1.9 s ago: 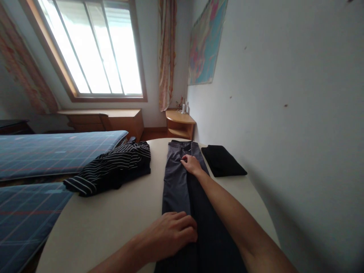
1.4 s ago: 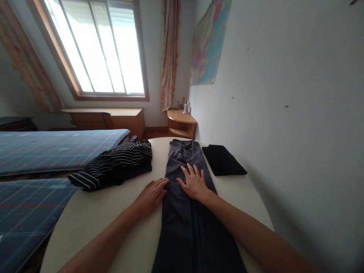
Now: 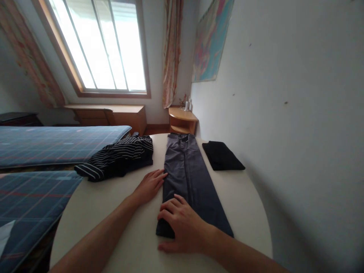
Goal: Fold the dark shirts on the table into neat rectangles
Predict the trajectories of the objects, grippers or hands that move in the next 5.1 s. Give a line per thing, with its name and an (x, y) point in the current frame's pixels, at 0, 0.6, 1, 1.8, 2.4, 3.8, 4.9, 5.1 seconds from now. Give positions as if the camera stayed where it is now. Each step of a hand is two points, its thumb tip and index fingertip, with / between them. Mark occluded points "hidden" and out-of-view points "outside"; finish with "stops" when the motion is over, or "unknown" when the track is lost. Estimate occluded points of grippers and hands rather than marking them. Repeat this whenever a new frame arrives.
left hand: (163, 180)/(168, 174) (165, 179)/(168, 173) (176, 208)/(187, 203) (188, 237)/(198, 229) (188, 227)/(197, 220) (197, 236)/(197, 236) (198, 235)/(198, 234) (198, 235)/(200, 234)
right hand: (158, 250)/(158, 220) (165, 245)/(161, 241) (189, 191)/(187, 192) (191, 188)/(186, 185) (190, 191)/(186, 180) (192, 188)/(187, 185) (192, 184)/(190, 185) (192, 185)/(190, 186)

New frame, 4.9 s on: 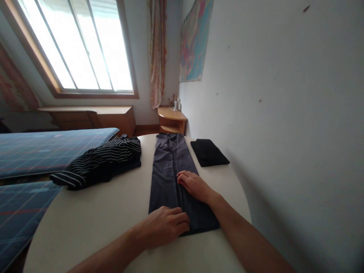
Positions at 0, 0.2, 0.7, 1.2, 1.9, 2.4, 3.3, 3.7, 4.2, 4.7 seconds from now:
dark gray-blue polo shirt: (175, 176) (175, 176) (175, 175) (174, 176) (174, 189) (174, 188) (173, 186) (175, 187) (175, 182) (174, 176)
left hand: (186, 231)/(186, 230) (185, 230)/(188, 230) (187, 227)/(187, 226) (188, 234)/(188, 233) (185, 244)/(194, 244) (175, 236)/(184, 242) (171, 234)/(179, 232) (174, 236)/(187, 210) (171, 196)/(178, 181) (169, 196)/(177, 174)
right hand: (180, 182)/(178, 183) (180, 183)/(178, 184) (181, 183)/(178, 185) (179, 184)/(175, 180) (178, 182)/(175, 181) (175, 158)/(173, 158) (168, 156)/(168, 154) (165, 155)/(168, 154) (163, 148)/(167, 151) (162, 139)/(164, 141)

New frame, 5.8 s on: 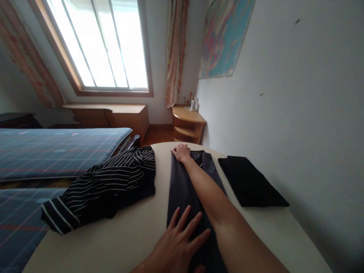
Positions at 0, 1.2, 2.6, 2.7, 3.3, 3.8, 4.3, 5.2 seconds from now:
dark gray-blue polo shirt: (198, 212) (201, 222) (199, 228) (199, 230) (199, 232) (203, 244) (204, 257) (204, 256)
left hand: outside/(212, 232) outside/(212, 230) outside outside outside outside outside outside
right hand: (171, 149)/(174, 151) (185, 154)/(184, 153) (199, 178)/(192, 176) (200, 177)/(192, 175) (197, 179)/(192, 173) (197, 206)/(200, 189) (197, 224)/(196, 213) (194, 224)/(193, 209)

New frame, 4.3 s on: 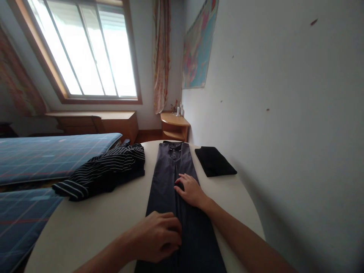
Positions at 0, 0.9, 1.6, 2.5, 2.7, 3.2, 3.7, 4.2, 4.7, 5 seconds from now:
dark gray-blue polo shirt: (176, 195) (176, 196) (177, 197) (177, 196) (177, 194) (176, 186) stops
left hand: (174, 251)/(179, 251) (165, 214)/(169, 212) (156, 190)/(159, 179) (171, 208)/(171, 189) (174, 202)/(173, 184) (175, 193)/(174, 178) (173, 242)/(178, 207) (170, 261)/(170, 230) (170, 262)/(175, 248) (170, 248)/(173, 246)
right hand: (175, 187)/(175, 182) (173, 187)/(173, 179) (170, 223)/(163, 204) (174, 186)/(177, 175) (169, 176)/(173, 166) (170, 167)/(172, 161) (174, 203)/(172, 188) (188, 266)/(181, 229) (187, 262)/(184, 253) (181, 261)/(183, 247)

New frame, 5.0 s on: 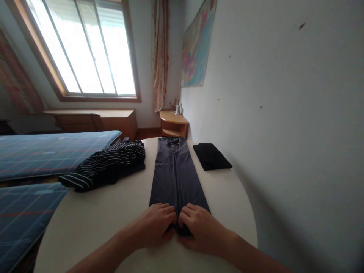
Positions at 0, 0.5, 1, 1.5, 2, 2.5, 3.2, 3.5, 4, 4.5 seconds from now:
dark gray-blue polo shirt: (177, 178) (176, 177) (176, 177) (176, 172) (175, 170) (175, 188) (177, 198) (178, 207) (179, 200) (177, 189)
left hand: (170, 231)/(173, 229) (155, 224)/(164, 213) (158, 217)/(162, 219) (158, 175)/(163, 173) (161, 175)/(166, 172) (158, 197)/(164, 194) (162, 207)/(165, 203) (162, 219)/(166, 214) (163, 204)/(165, 202) (162, 173)/(164, 171)
right hand: (180, 241)/(182, 230) (181, 211)/(177, 208) (197, 229)/(191, 225) (191, 174)/(184, 174) (184, 172)/(183, 170) (187, 192)/(185, 187) (192, 207)/(193, 199) (196, 221)/(197, 209) (197, 204)/(194, 199) (186, 171)/(184, 170)

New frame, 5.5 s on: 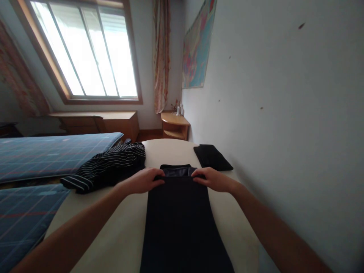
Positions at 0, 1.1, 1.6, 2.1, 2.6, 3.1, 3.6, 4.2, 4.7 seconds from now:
dark gray-blue polo shirt: (180, 215) (179, 204) (179, 202) (177, 202) (172, 200) (174, 191) (173, 189) (171, 183) (170, 182)
left hand: (164, 181)/(164, 180) (161, 167)/(161, 163) (161, 167)/(161, 161) (182, 204)/(186, 186) (186, 210)/(186, 188) (184, 208)/(188, 191) (183, 217)/(194, 203) (180, 205)/(184, 202) (180, 198)/(183, 198)
right hand: (194, 180)/(191, 179) (189, 165)/(187, 162) (189, 162)/(187, 160) (183, 171)/(183, 167) (194, 179)/(199, 179) (178, 175)/(179, 170) (183, 174)/(179, 173) (188, 192)/(185, 181) (202, 204)/(194, 197)

